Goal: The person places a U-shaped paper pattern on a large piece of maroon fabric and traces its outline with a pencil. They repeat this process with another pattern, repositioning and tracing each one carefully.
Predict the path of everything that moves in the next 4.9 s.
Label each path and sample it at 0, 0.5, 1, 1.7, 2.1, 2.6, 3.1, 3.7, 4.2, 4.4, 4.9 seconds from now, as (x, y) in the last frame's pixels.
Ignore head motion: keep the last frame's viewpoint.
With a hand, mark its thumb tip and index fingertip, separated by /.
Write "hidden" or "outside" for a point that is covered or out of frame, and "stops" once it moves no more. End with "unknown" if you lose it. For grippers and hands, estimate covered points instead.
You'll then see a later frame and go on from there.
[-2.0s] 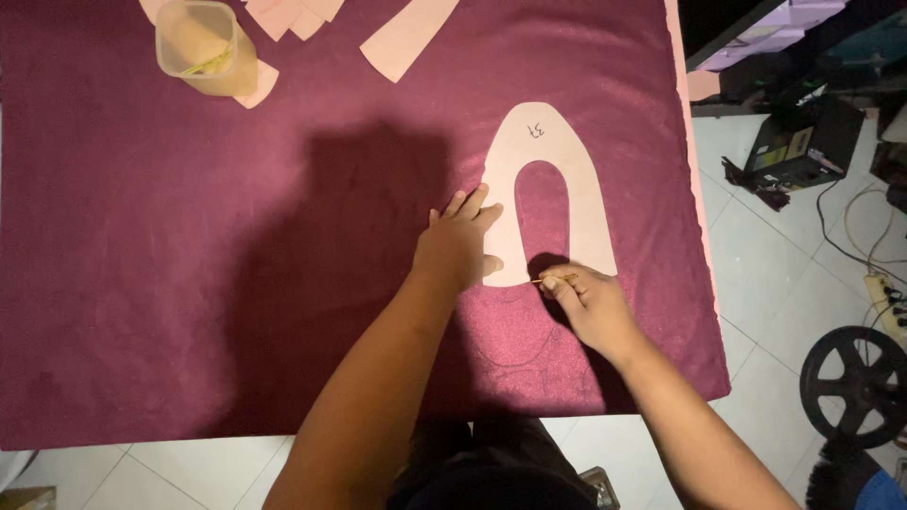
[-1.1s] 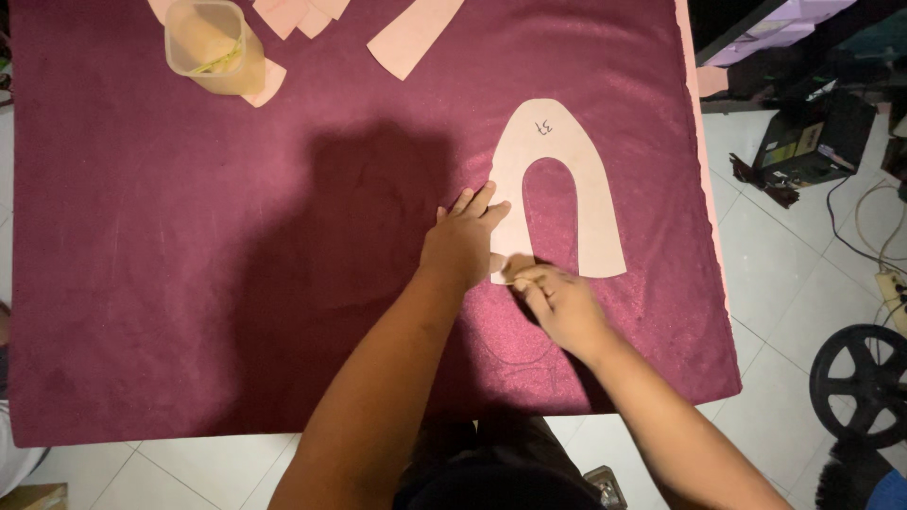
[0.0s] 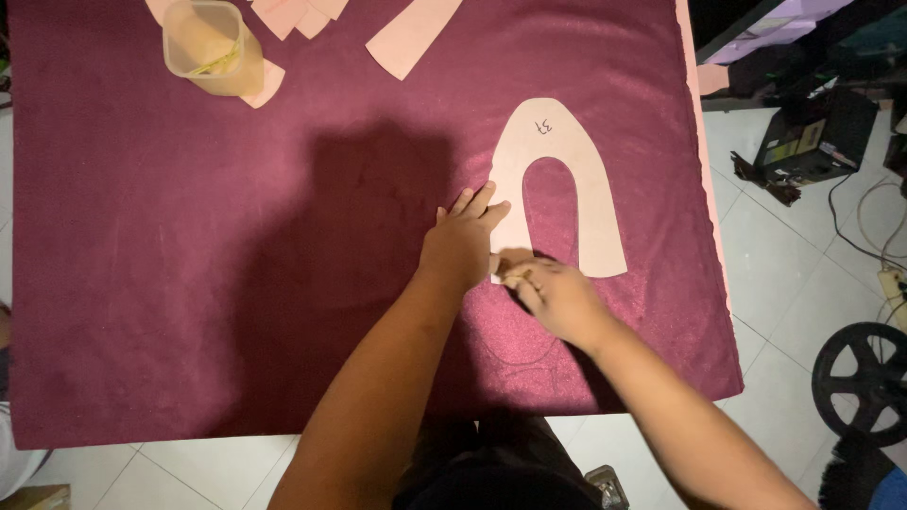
thin yellow pencil: (522, 278) (535, 277) (555, 271) (529, 278) (513, 281) (548, 256) (610, 280) (642, 324) (713, 309) (715, 316) (698, 319)
left hand: (500, 264)/(507, 204) (500, 267)/(506, 207) (504, 269)/(506, 204) (500, 264)/(506, 206) (499, 263)/(505, 206) (504, 268)/(507, 204) (497, 268)/(491, 216) (418, 338)/(412, 301) (473, 278)/(455, 256) (507, 250)/(465, 219) (518, 247)/(462, 228)
right hand: (513, 282)/(511, 281) (533, 281)/(531, 277) (554, 274)/(553, 267) (518, 286)/(514, 279) (511, 289)/(507, 280) (550, 260)/(548, 252) (614, 278)/(603, 282) (634, 322)/(640, 306) (664, 312)/(713, 292) (678, 312)/(703, 303) (674, 325)/(691, 315)

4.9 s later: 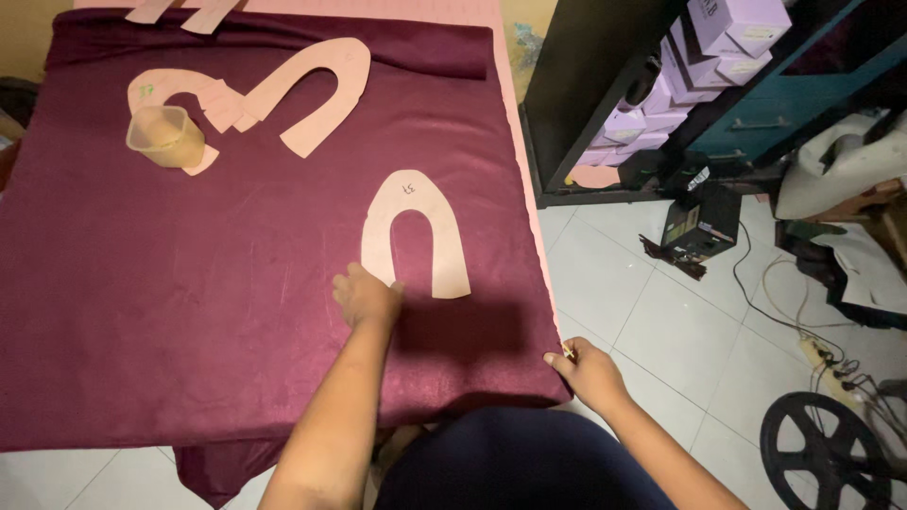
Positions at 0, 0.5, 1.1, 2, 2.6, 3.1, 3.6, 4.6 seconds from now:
pink U-shaped paper pattern marked with a black 37: (410, 198) (394, 157) (530, 332) (500, 242) (485, 236) stops
thin yellow pencil: (568, 351) hidden hidden (569, 251) (470, 245) (448, 188) stops
left hand: (401, 285)/(354, 269) (390, 251)/(387, 245) (404, 339)/(383, 310) (252, 340)/(217, 315) (259, 348)/(226, 321) (256, 353)/(222, 326) stops
right hand: (545, 356)/(566, 350) (573, 343)/(574, 346) (548, 308)/(542, 311) (536, 241)/(541, 247) (456, 238)/(453, 237) (439, 182)/(438, 180) stops

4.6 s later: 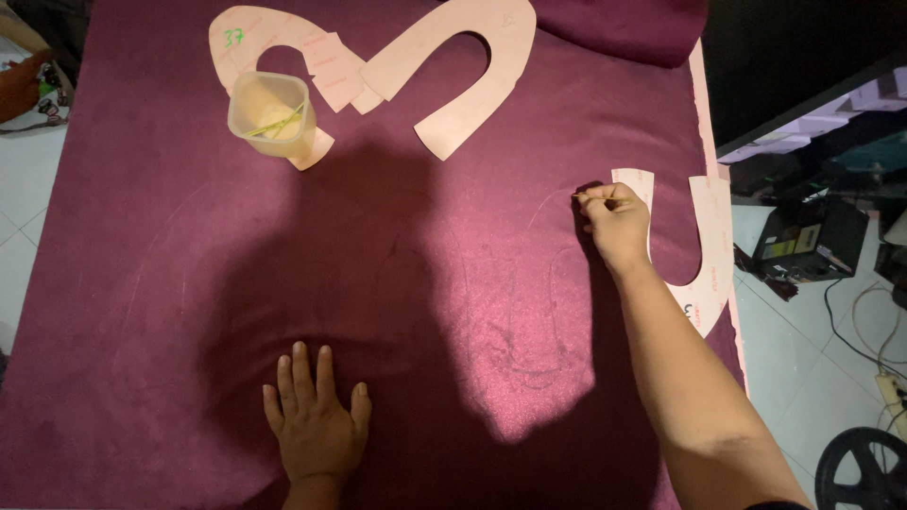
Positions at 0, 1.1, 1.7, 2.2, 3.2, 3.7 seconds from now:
thin yellow pencil: (598, 200) (639, 280) (580, 447) (573, 446) stops
left hand: (359, 387)/(321, 350) (360, 384)/(320, 347) (367, 372)/(326, 331) stops
right hand: (585, 194)/(585, 196) (623, 271)/(622, 272) (567, 442)/(570, 439) (559, 437)/(562, 436) (559, 443)/(561, 443) (559, 444)/(561, 444)

